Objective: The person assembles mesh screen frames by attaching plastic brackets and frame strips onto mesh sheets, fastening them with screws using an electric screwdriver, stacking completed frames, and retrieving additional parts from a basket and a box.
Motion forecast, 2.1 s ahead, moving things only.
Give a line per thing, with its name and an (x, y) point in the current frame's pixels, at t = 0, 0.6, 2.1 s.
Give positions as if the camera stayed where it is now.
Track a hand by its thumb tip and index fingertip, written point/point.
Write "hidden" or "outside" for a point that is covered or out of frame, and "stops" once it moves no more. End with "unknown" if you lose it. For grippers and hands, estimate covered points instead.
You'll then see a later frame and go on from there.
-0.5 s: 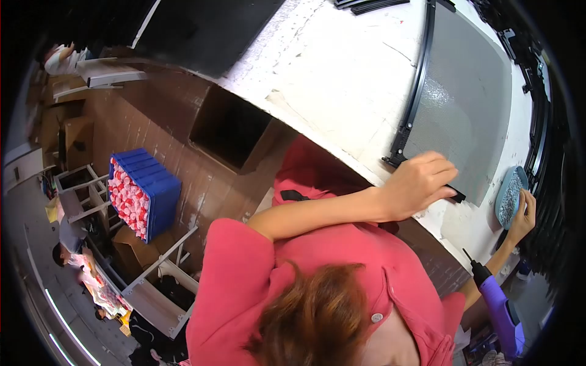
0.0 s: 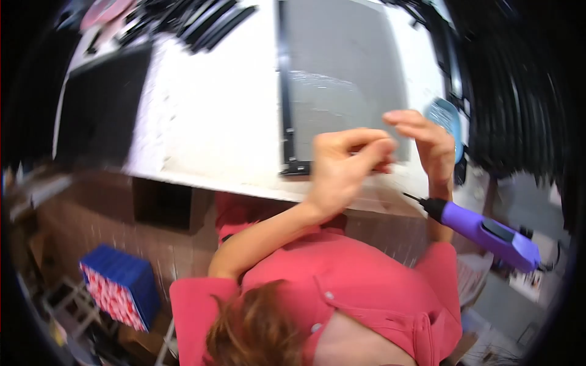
purple electric screwdriver: (481, 231) (467, 234) (448, 183)
left hand: (382, 148)/(386, 150) (343, 212)/(343, 207) (334, 173)/(328, 137)
right hand: (457, 160)/(416, 126) (470, 271)/(471, 227) (401, 167)/(395, 131)

